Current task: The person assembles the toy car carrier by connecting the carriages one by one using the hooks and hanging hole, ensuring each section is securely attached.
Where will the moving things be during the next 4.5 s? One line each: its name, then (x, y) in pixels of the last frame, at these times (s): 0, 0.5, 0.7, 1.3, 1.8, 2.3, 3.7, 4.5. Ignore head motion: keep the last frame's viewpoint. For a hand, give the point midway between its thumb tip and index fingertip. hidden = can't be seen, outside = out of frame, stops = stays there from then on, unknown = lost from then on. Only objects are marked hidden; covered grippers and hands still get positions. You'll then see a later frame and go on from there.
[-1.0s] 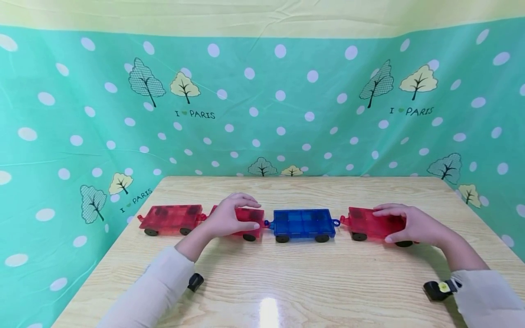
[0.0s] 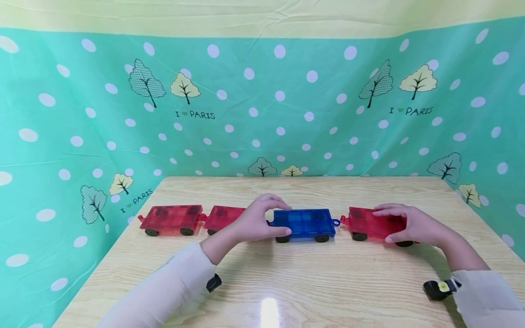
left hand: (288, 222) (304, 227) (309, 228) (314, 228) (316, 224) stops

